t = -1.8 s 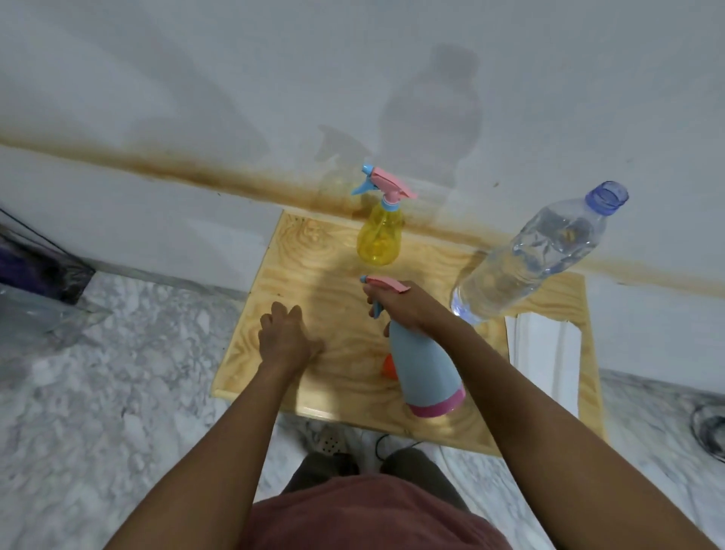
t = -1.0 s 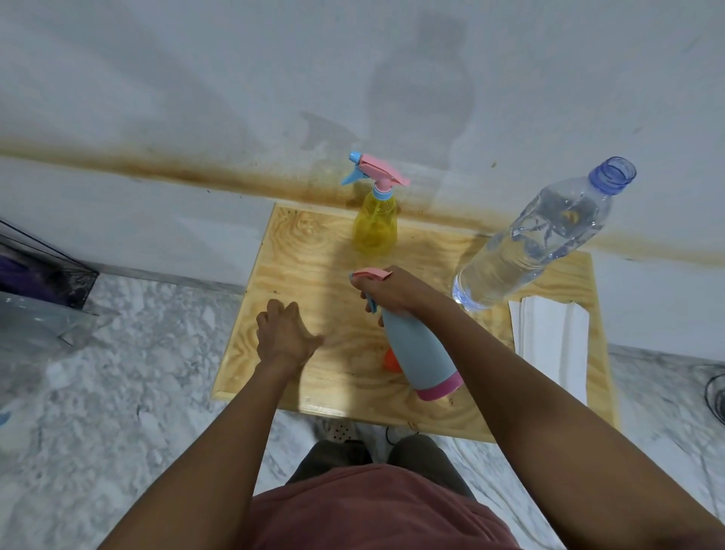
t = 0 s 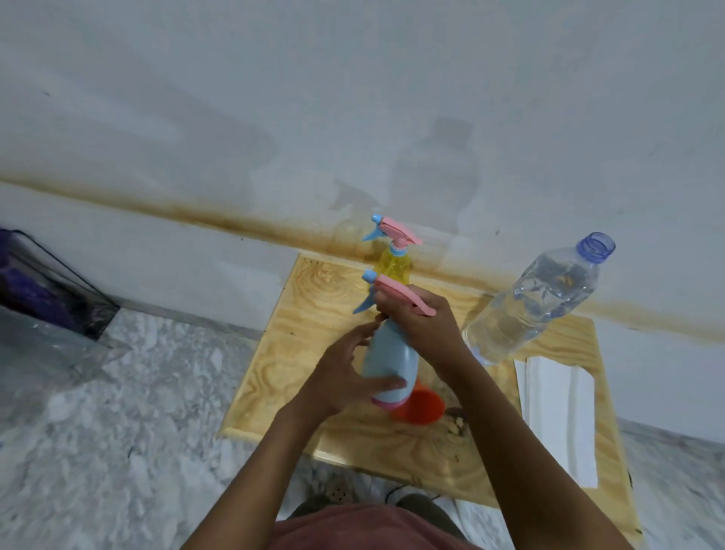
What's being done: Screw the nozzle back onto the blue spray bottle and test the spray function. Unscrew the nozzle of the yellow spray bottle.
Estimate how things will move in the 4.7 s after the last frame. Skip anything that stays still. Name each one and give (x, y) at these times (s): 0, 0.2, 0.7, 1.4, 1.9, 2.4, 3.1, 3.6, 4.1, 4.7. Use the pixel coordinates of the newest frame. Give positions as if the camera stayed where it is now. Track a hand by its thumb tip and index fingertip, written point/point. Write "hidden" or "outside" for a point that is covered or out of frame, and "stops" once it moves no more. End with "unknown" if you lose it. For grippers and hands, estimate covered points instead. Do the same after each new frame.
blue spray bottle: (392, 350) (383, 340) (337, 286) (332, 261) stops
yellow spray bottle: (392, 269) (392, 269) (392, 269) (384, 263) (380, 271) (395, 309) (403, 334) (406, 332) (394, 319) (389, 328)
pink and blue spray nozzle with tube: (395, 232) (395, 232) (395, 232) (395, 229) (413, 222) (412, 219) (418, 212) (443, 213) (421, 210) (441, 204)
left hand: (402, 380)/(383, 325) (398, 362)/(376, 316) (354, 299)/(334, 267) (340, 272)/(328, 243) (369, 299)/(338, 266) (418, 309)/(396, 265) (418, 312)/(404, 266) (428, 307)/(420, 270) (413, 304)/(401, 260) (407, 333)/(394, 295)
right hand: (377, 297)/(374, 295) (373, 293)/(377, 287) (389, 272)/(401, 265) (389, 247)/(403, 241) (404, 248)/(409, 244) (406, 254)/(408, 246) (415, 242)/(398, 227) (412, 245)/(412, 234) (412, 237)/(412, 224) (430, 232)/(423, 230)

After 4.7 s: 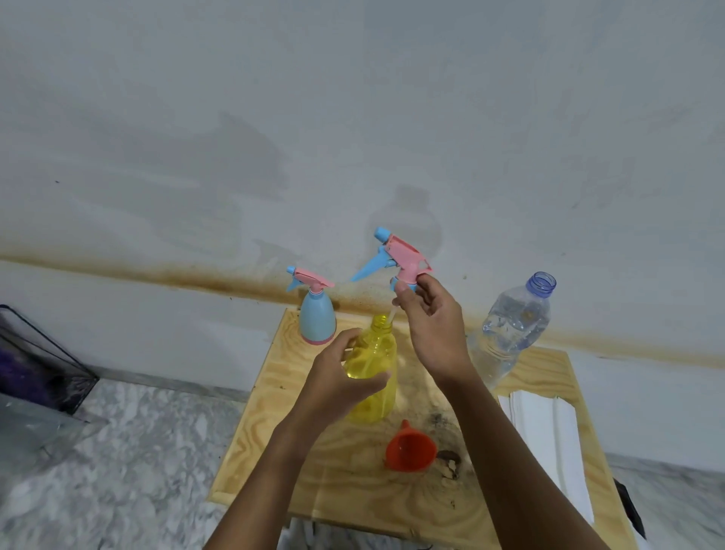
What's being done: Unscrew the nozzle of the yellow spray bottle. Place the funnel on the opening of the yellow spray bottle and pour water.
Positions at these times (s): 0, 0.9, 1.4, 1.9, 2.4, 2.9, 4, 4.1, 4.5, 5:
yellow spray bottle: (372, 370) (350, 403) (351, 405) (352, 406) (353, 407) (358, 407) (360, 407) (360, 408) (361, 410) (364, 414)
pink and blue spray nozzle with tube: (402, 257) (415, 324) (382, 358) (385, 377) (397, 387) stops
orange funnel: (410, 449) (410, 449) (410, 449) (410, 449) (410, 449) (430, 440) (377, 364) (376, 368) (368, 372) (369, 374)
left hand: (389, 374)/(374, 339) (373, 418)/(343, 381) (370, 414)/(352, 383) (370, 416)/(352, 387) (371, 415)/(352, 386) (378, 413)/(360, 382) (378, 411)/(358, 377) (379, 411)/(359, 377) (382, 412)/(358, 377) (338, 362)/(342, 350)
right hand: (399, 281)/(393, 280) (418, 341)/(417, 344) (385, 373)/(382, 383) (391, 389)/(392, 398) (424, 407)/(423, 395) (453, 430)/(442, 420) (396, 344)/(384, 335) (395, 346)/(385, 337) (390, 356)/(383, 343) (428, 351)/(424, 340)

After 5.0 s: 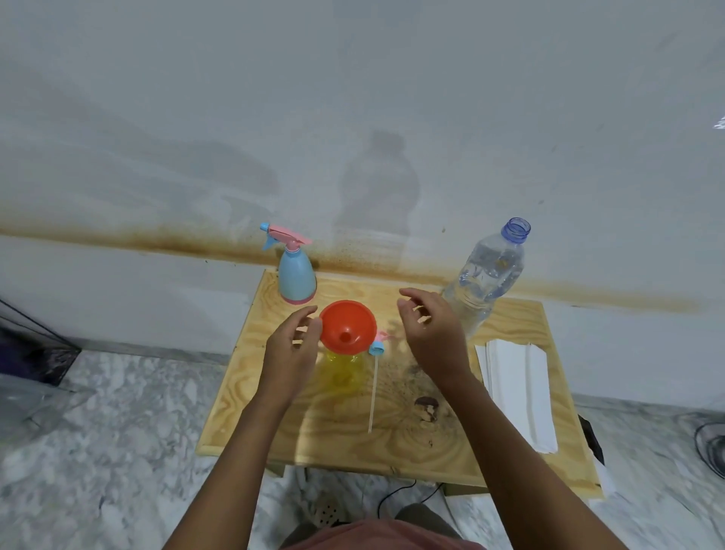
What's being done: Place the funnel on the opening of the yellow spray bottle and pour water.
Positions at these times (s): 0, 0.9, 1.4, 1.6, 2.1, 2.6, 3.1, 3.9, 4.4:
large clear water bottle: (483, 280) (484, 288) (483, 291) (478, 296) (465, 309) (467, 360) (457, 392) (459, 406) (462, 412)
right hand: (404, 302)/(401, 291) (470, 277)/(512, 250) (472, 273)/(509, 250) (465, 276)/(498, 247) (457, 291)/(482, 247) (440, 323)/(447, 274) (417, 351)/(415, 307) (405, 357)/(397, 334) (403, 359)/(393, 343)

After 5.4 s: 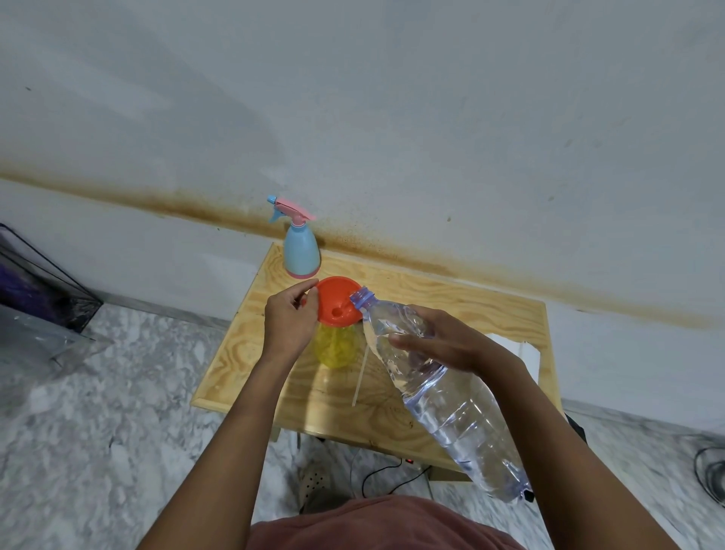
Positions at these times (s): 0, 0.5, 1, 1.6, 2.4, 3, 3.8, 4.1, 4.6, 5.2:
orange funnel: (338, 301) (337, 302) (337, 302) (337, 302) (341, 302) (341, 303) (338, 302) (343, 298) (347, 301) (401, 347)
large clear water bottle: (439, 394) (441, 394) (441, 393) (439, 388) (452, 287) (448, 257) (456, 253) stops
left hand: (312, 285)/(314, 276) (312, 286)/(314, 277) (312, 286)/(314, 277) (311, 287)/(313, 277) (314, 287)/(320, 279) (314, 286)/(321, 279) (316, 286)/(323, 277) (305, 278)/(316, 270) (349, 334)/(340, 309) (347, 334)/(342, 309)
right hand: (389, 335)/(388, 327) (390, 336)/(392, 330) (389, 335)/(389, 328) (387, 337)/(388, 327) (447, 258)/(480, 226) (441, 231)/(481, 219) (365, 295)/(374, 287) (373, 294)/(366, 293) (375, 296)/(371, 295) (423, 349)/(423, 345)

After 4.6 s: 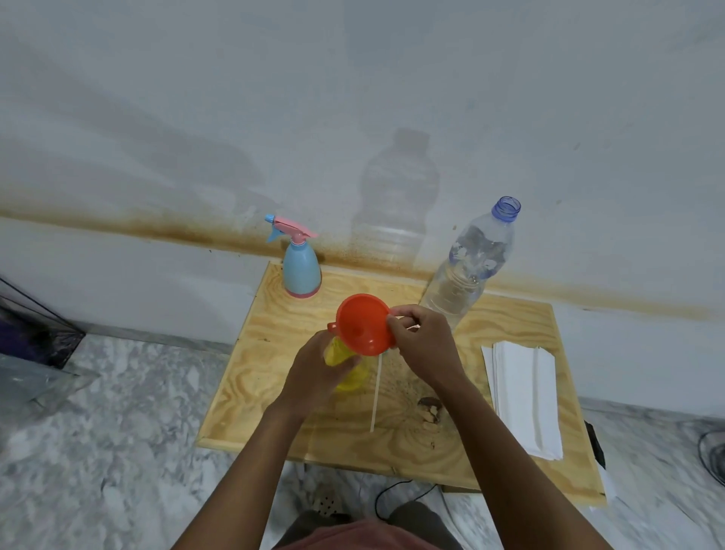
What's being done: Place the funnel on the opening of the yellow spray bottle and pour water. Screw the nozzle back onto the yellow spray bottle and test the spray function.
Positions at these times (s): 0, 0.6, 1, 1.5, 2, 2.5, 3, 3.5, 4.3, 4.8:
yellow spray bottle: (346, 365) (349, 359) (351, 359) (350, 359) (348, 358) (351, 357) (344, 342) (340, 338) (346, 333) (344, 326)
pink and blue spray nozzle with tube: (382, 352) (382, 352) (382, 352) (382, 352) (374, 312) (412, 255) (435, 225) (351, 259) (352, 243) (354, 237)
orange funnel: (364, 324) (418, 364) (420, 362) (408, 366) stops
left hand: (363, 357)/(350, 330) (361, 357)/(354, 331) (361, 359)/(354, 332) (362, 369)/(344, 328) (362, 369)/(344, 332) (370, 370)/(349, 332) (365, 348)/(355, 314) (368, 328)/(350, 290) (375, 322)/(363, 289) (372, 315)/(357, 281)
right hand: (390, 316)/(386, 314) (440, 365)/(438, 360) (434, 368)/(436, 362) (385, 325)/(393, 328) (378, 328)/(394, 332) (408, 280)/(405, 287) (417, 244)/(419, 225) (346, 278)/(348, 264) (350, 271)/(350, 261) (355, 266)/(356, 254)

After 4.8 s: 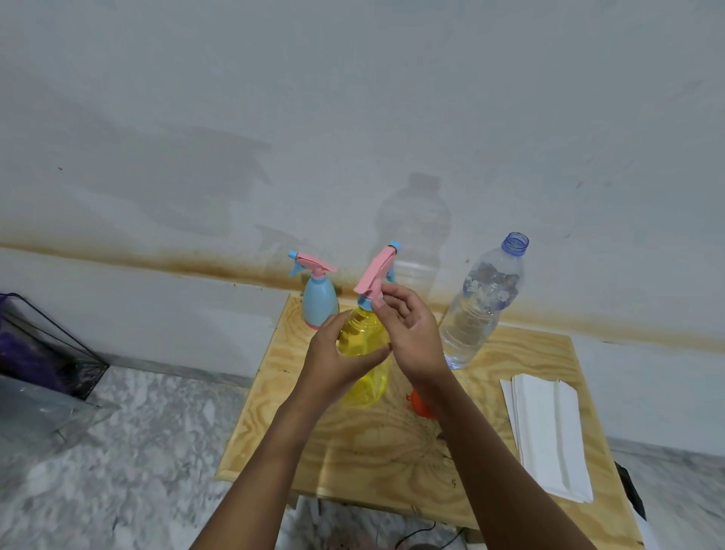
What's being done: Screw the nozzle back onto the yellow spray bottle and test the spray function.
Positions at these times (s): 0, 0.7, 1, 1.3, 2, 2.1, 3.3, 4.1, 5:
yellow spray bottle: (364, 356) (380, 363) (379, 360) (377, 362) (395, 401) (402, 410) (425, 430) (411, 411) (368, 314)
pink and blue spray nozzle with tube: (377, 272) (378, 288) (380, 278) (384, 276) (401, 313) (399, 321) (372, 353) (394, 334) (370, 277)
left hand: (391, 345)/(376, 312) (405, 348)/(390, 311) (404, 351)/(392, 311) (407, 353)/(394, 314) (390, 417)/(380, 362) (369, 418)/(353, 373) (340, 423)/(305, 401) (394, 437)/(375, 371) (381, 327)/(362, 298)
right hand: (374, 298)/(375, 287) (381, 302)/(377, 288) (375, 304)/(386, 291) (385, 308)/(379, 295) (378, 311)/(369, 310) (375, 322)/(369, 328) (355, 351)/(361, 368) (374, 332)/(372, 338) (370, 288)/(373, 281)

